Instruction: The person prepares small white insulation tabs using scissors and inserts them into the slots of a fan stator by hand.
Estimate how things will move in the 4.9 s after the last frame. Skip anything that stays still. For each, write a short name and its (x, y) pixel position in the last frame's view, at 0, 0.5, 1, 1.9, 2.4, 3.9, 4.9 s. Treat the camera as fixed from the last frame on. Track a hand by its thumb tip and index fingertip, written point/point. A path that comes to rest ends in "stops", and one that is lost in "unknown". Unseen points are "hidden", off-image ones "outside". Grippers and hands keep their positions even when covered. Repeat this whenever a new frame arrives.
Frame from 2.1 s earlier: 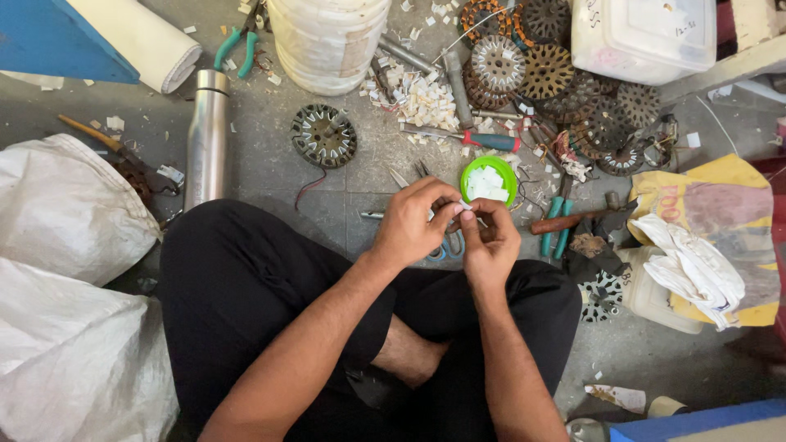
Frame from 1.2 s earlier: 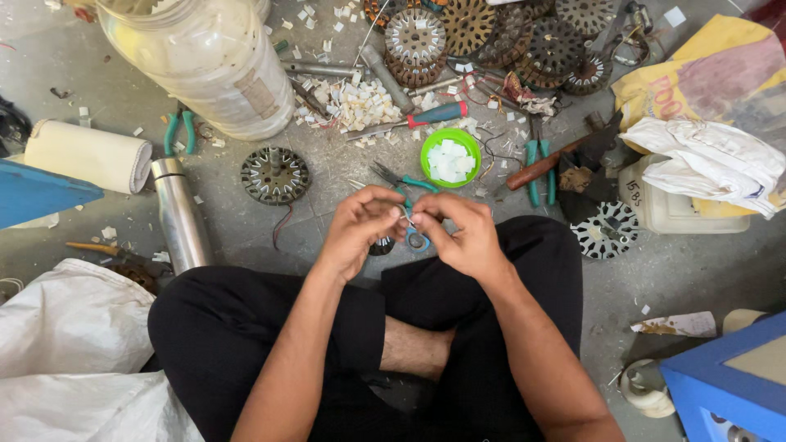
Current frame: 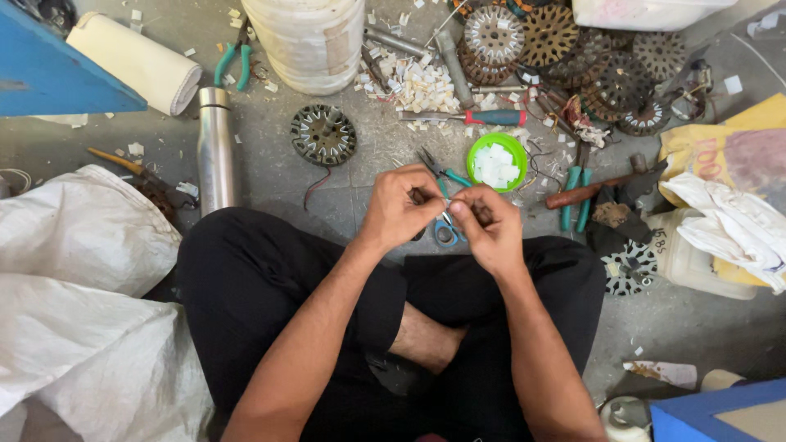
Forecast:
dark fan stator with shaft: (414, 231) (418, 208) (413, 209) (409, 210) (414, 213) (401, 216) (401, 216)
small white insulation tab: (447, 204) (427, 202) hidden hidden hidden hidden hidden
small white insulation tab: hidden hidden hidden hidden hidden (446, 184) (460, 200)
left hand: (440, 201)/(437, 200) (406, 196)/(404, 164) (401, 202)/(399, 193) (407, 197)/(397, 189) (422, 195)/(408, 173) (435, 181)/(433, 176) (458, 196)/(457, 182)
right hand: (454, 205)/(455, 200) (433, 208)/(432, 196) (417, 214)/(414, 208) (422, 206)/(422, 200) (492, 170)/(494, 165) (459, 177)/(467, 168) (460, 203)/(464, 195)

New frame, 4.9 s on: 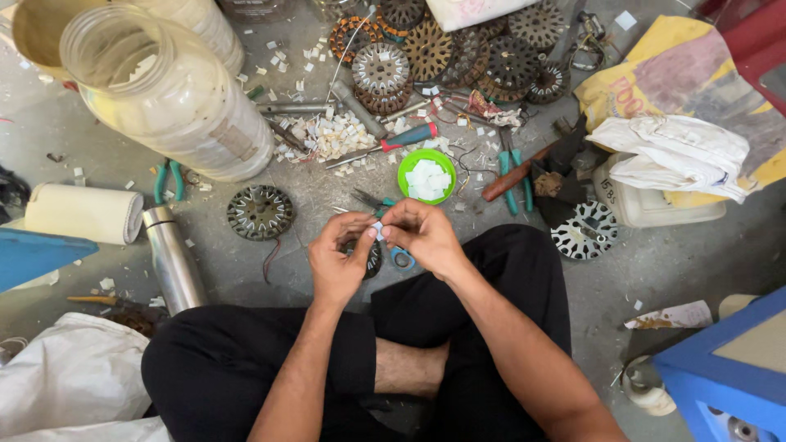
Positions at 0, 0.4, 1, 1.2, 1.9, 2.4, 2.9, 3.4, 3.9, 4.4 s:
blue-handled scissors: (395, 248) (395, 248) (395, 248) (395, 248) (384, 244) (367, 232) (365, 262) (369, 259) stops
small white insulation tab: (378, 230) (376, 227) (365, 225) (316, 220) (300, 223) (272, 222) (249, 224) (250, 220) (245, 225) (243, 227)
left hand: (372, 228)/(367, 216) (370, 229)/(366, 225) (349, 230)/(341, 229) (315, 219)/(309, 220) (309, 226)/(300, 214) (271, 228)/(265, 214) (251, 229)/(240, 214) (254, 226)/(243, 212) (248, 229)/(240, 219) (246, 232)/(239, 219)
right hand: (382, 232)/(384, 223) (384, 224)/(381, 217) (379, 229)/(383, 218) (396, 250)/(395, 232) (389, 274)/(398, 251) (371, 301)/(363, 281) (355, 324)/(359, 304) (357, 320)/(364, 302) (361, 319)/(368, 303) (364, 320)/(371, 304)

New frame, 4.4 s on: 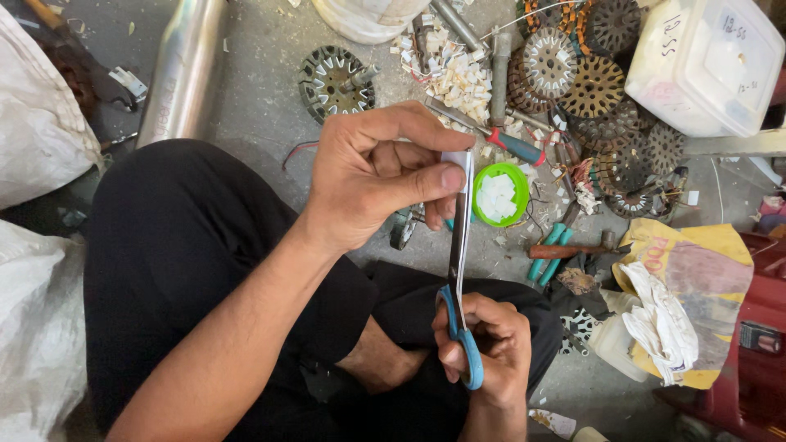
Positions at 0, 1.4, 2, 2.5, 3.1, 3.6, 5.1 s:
blue-handled scissors: (458, 268) (461, 271) (466, 274) (462, 270) (464, 270) (463, 269) (448, 216)
left hand: (453, 175)/(462, 153) (457, 177)/(459, 155) (459, 181)/(459, 155) (454, 176)/(458, 154) (456, 178)/(459, 154) (451, 176)/(456, 155) (306, 81)/outside
right hand: (445, 349)/(438, 321) (455, 352)/(436, 315) (463, 357)/(440, 318) (457, 352)/(440, 314) (461, 352)/(445, 319) (465, 355)/(450, 324) (436, 250)/(449, 241)

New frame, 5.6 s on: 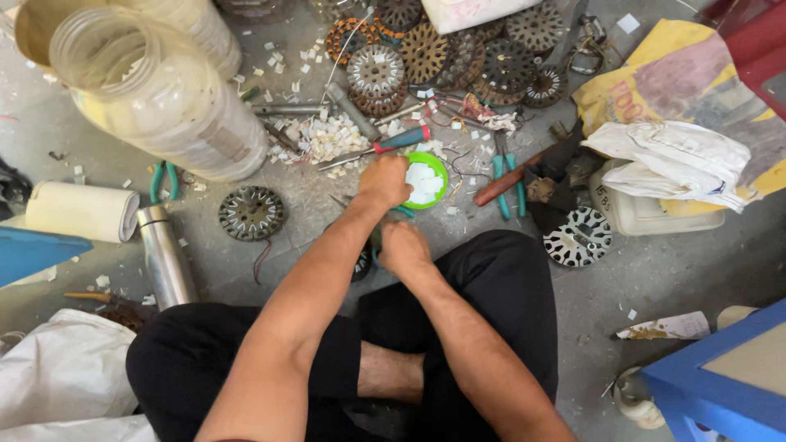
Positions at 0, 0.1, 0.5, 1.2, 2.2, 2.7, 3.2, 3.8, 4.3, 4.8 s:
blue-handled scissors: (346, 209) (350, 206) (348, 207) (325, 242) (325, 242) (325, 242) (325, 242) (362, 244) (289, 278) (294, 279)
small white insulation tab: hidden hidden hidden (342, 255) (358, 264) (356, 249) (335, 238) (222, 228) (224, 236) (218, 240)
left hand: (408, 190)/(402, 173) (417, 174)/(405, 167) (408, 176)/(407, 163) (339, 255)/(341, 245) (348, 265)/(339, 258) (343, 252)/(335, 247) (335, 239)/(327, 234) (221, 233)/(217, 214) (225, 244)/(220, 229) (218, 248)/(215, 229)
right hand: (389, 249)/(388, 233) (385, 254)/(381, 241) (366, 246)/(371, 238) (356, 267)/(348, 260) (367, 263)/(371, 250) (369, 249)/(371, 240) (378, 234)/(369, 236) (372, 254)/(377, 243) (329, 343)/(335, 317) (321, 347)/(336, 324)

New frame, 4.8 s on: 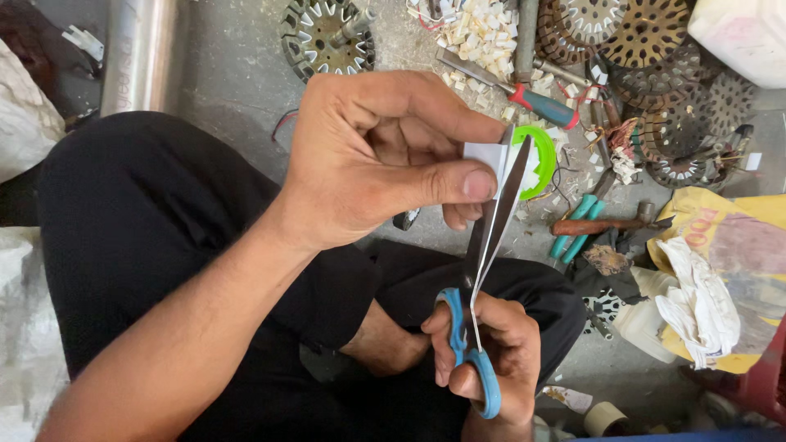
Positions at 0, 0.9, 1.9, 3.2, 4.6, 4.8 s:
left hand: (479, 178)/(489, 136) (477, 177)/(484, 142) (464, 185)/(474, 149) (474, 183)/(473, 152) stops
right hand: (459, 382)/(434, 320) (461, 382)/(445, 321) (465, 390)/(446, 327) (476, 390)/(447, 315) (469, 381)/(448, 315) (472, 385)/(453, 318)

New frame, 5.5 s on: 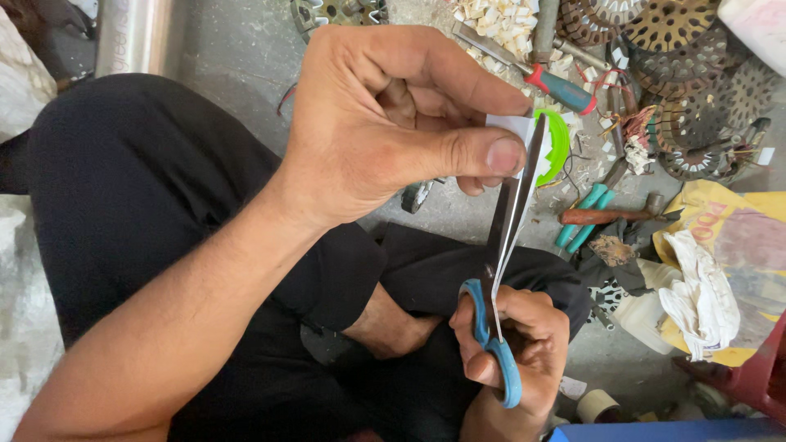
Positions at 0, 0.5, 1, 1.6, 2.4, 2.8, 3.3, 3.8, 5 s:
blue-handled scissors: (499, 255) (496, 255) (454, 204) (484, 235) stops
small white insulation tab: (511, 134) (497, 132) (500, 150) (512, 195) (516, 195) (516, 199) (507, 210) (510, 217) (496, 216)
left hand: (502, 149)/(501, 124) (492, 150)/(492, 121) (488, 144)/(510, 105) (501, 188)/(508, 173) (516, 200)/(513, 177) (516, 203)/(518, 191) (490, 196)/(495, 189) (508, 214)/(515, 203) (493, 219)/(494, 215)
right hand: (482, 375)/(468, 302) (475, 370)/(463, 311) (443, 223)/(464, 216) (526, 204)/(544, 186) (518, 204)/(521, 195) (504, 204)/(510, 197) (509, 229)/(544, 208) (518, 224)/(529, 218) (503, 221)/(502, 221)

